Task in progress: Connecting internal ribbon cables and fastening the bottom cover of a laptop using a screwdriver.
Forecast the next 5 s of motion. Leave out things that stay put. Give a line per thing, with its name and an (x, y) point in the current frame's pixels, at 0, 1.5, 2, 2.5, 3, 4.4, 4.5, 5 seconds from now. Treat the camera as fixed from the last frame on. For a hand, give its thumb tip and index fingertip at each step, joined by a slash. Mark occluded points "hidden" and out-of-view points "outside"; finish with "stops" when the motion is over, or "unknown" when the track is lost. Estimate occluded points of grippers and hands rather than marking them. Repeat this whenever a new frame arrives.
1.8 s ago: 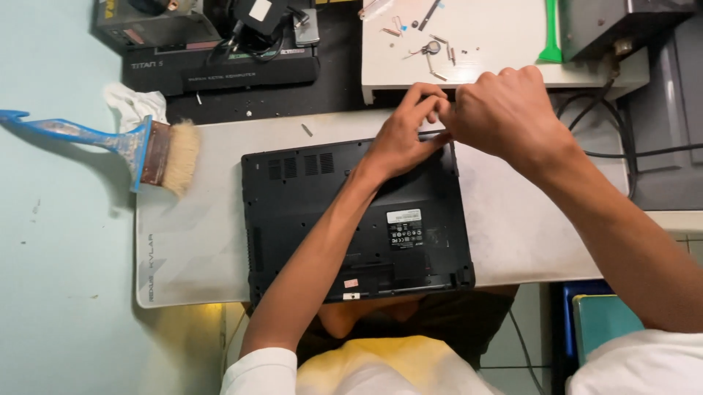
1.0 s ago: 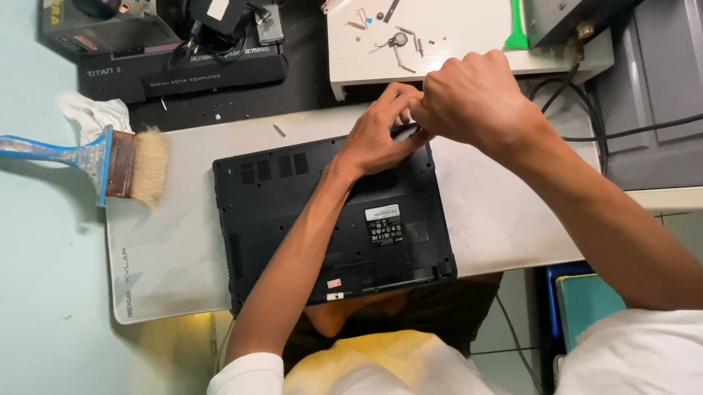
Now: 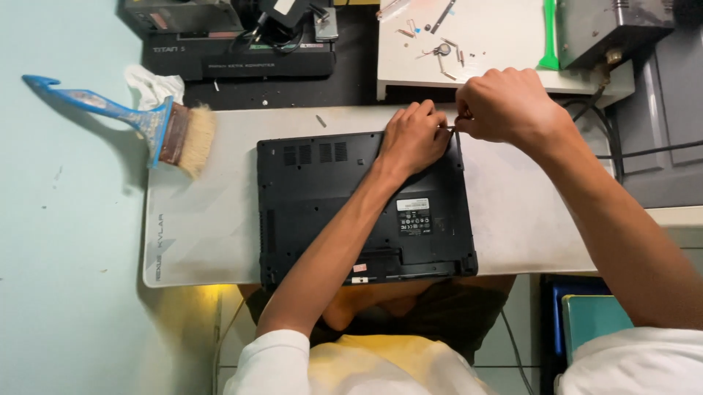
black Acer laptop: (366, 208) (366, 208) (366, 208) (372, 232) (371, 238) (340, 197) stops
orange and black screwdriver: (461, 121) (497, 185) (500, 186) (514, 222) (389, 155) (274, 84) (273, 85) (296, 85)
left hand: (443, 131)/(440, 129) (358, 100)/(351, 97) (383, 102)/(383, 77) (365, 215)/(324, 163) (325, 277)/(294, 255) (210, 116)/(216, 124) (193, 89)/(209, 92) (217, 93)/(225, 94)
right hand: (467, 123)/(474, 118) (487, 186)/(491, 173) (491, 189)/(493, 174) (495, 221)/(494, 196) (368, 176)/(369, 133) (282, 92)/(266, 78) (284, 95)/(264, 80) (297, 98)/(273, 79)

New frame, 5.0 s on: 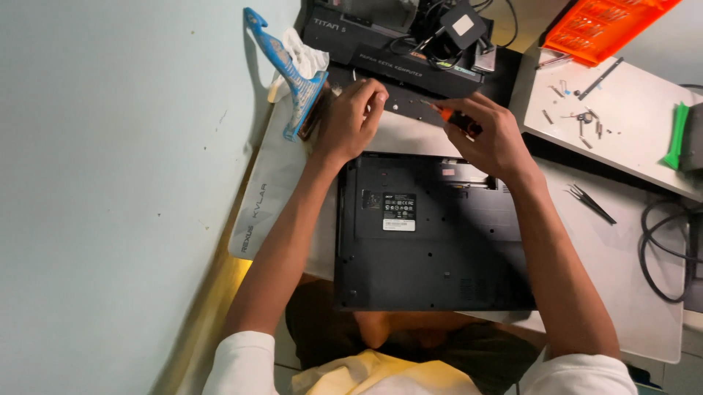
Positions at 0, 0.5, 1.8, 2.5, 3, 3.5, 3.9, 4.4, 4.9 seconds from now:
orange and black screwdriver: (457, 118) (497, 146) (480, 157) (480, 156) (480, 158) (491, 155) (445, 160) (364, 149) (346, 158)
left hand: (383, 95)/(386, 97) (452, 129)/(465, 120) (456, 139)/(455, 137) (453, 141)/(452, 139) (453, 140)/(451, 138) (446, 126)/(445, 118) (377, 85)/(384, 94) (365, 87)/(375, 86) (360, 82)/(371, 85)
right hand: (449, 129)/(438, 103) (484, 156)/(483, 135) (470, 164)/(467, 145) (469, 163)/(466, 145) (470, 163)/(466, 143) (479, 158)/(486, 142) (441, 170)/(442, 149) (370, 160)/(356, 144) (350, 165)/(339, 158)

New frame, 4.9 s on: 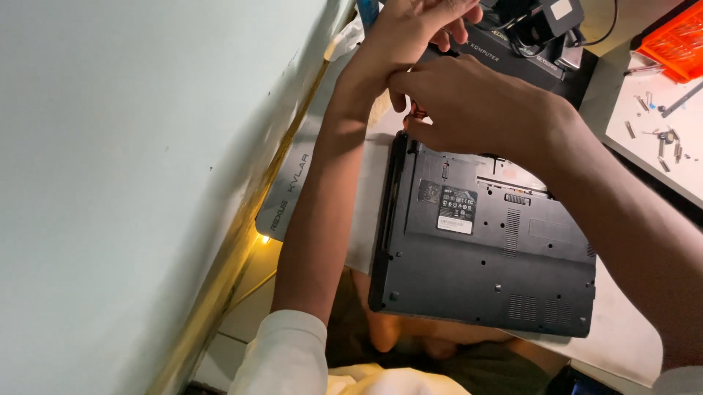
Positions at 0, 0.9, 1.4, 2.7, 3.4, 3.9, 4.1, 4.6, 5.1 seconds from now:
left hand: (471, 1)/(477, 13) outside/(471, 8) outside outside outside outside outside outside/(455, 5) outside/(455, 15)
right hand: (420, 124)/(406, 112) (400, 102)/(428, 94) (402, 99)/(418, 89) (403, 91)/(440, 94) (407, 75)/(441, 86) (400, 128)/(424, 96) (411, 107)/(457, 113) (403, 108)/(446, 107) (414, 115)/(432, 104)

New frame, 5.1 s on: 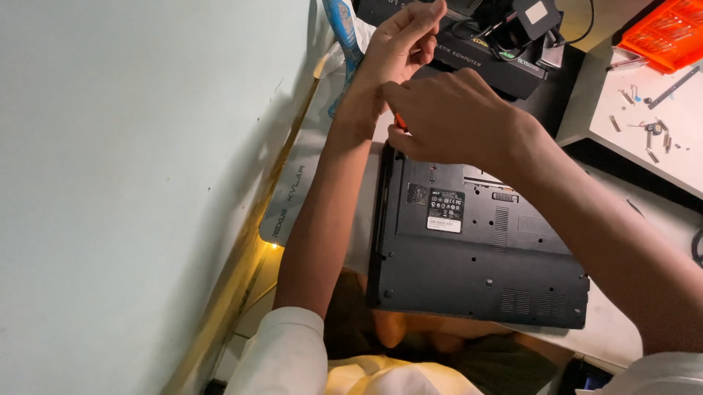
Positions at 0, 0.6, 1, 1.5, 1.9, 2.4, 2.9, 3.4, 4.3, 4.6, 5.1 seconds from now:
orange and black screwdriver: (400, 123) (394, 127) (401, 128) (567, 129) (590, 137) (587, 139) (571, 143) (579, 140) (612, 162) (626, 165) (623, 166)
left hand: (437, 12)/(433, 34) (434, 12)/(443, 28) (439, 17)/(453, 24) (523, 85)/(524, 89) (539, 104)/(536, 102) (532, 109)/(526, 110) (523, 130)/(521, 124) (529, 127)/(531, 119) (509, 143)/(509, 138) (501, 146)/(494, 146) (502, 146)/(496, 145)
right hand: (404, 126)/(421, 114) (406, 128)/(397, 116) (405, 134)/(408, 124) (553, 131)/(570, 119) (573, 131)/(587, 121) (571, 132)/(587, 123) (559, 141)/(572, 130) (564, 137)/(579, 125) (606, 163)/(610, 156) (623, 164)/(627, 161) (613, 168)/(626, 161)

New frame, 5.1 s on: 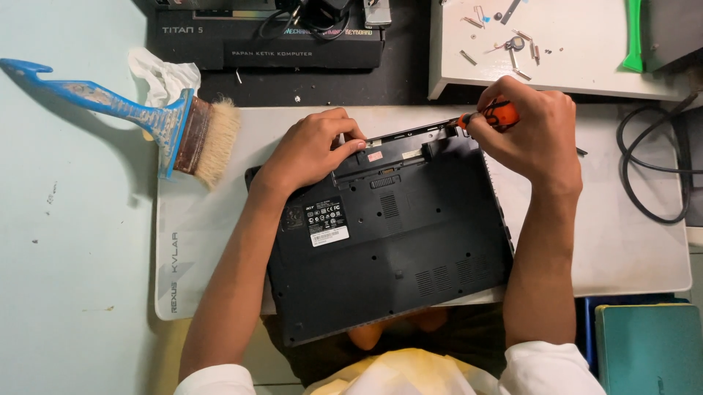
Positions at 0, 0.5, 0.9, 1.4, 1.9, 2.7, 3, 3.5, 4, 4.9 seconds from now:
orange and black screwdriver: (490, 115) (488, 118) (487, 118) (456, 101) (456, 99) (450, 98) (447, 99) (458, 93) (453, 95) (458, 106)
left hand: (360, 145)/(356, 145) (361, 146)/(357, 146) (361, 145)/(360, 144) (356, 149)/(350, 151) (440, 134)/(444, 115) (439, 133)/(443, 111) (441, 130)/(443, 109) (444, 122)/(449, 105) (441, 131)/(450, 107) (448, 128)/(445, 110)
right hand: (482, 120)/(490, 109) (477, 122)/(487, 111) (475, 122)/(486, 110) (445, 96)/(477, 94) (443, 86)/(467, 81) (422, 109)/(467, 94) (420, 99)/(461, 91) (457, 106)/(471, 82) (432, 98)/(471, 97) (438, 103)/(471, 107)

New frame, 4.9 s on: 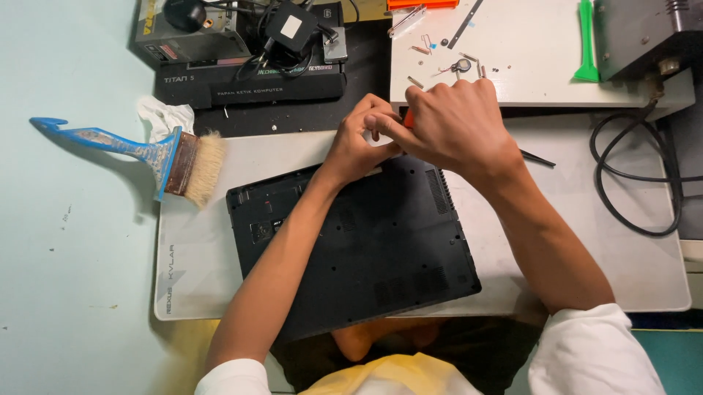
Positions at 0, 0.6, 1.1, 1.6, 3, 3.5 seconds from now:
orange and black screwdriver: (409, 118) (409, 114) (409, 119) (406, 110) (408, 126) (435, 131)
left hand: (406, 139)/(402, 123) (406, 143)/(406, 125) (409, 148)/(412, 119) (401, 148)/(409, 116) (392, 146)/(393, 142) (389, 141)/(392, 136)
right hand: (385, 118)/(425, 117) (404, 114)/(424, 111) (407, 115)/(432, 114) (399, 104)/(433, 115) (412, 130)/(419, 119) (424, 144)/(437, 126)

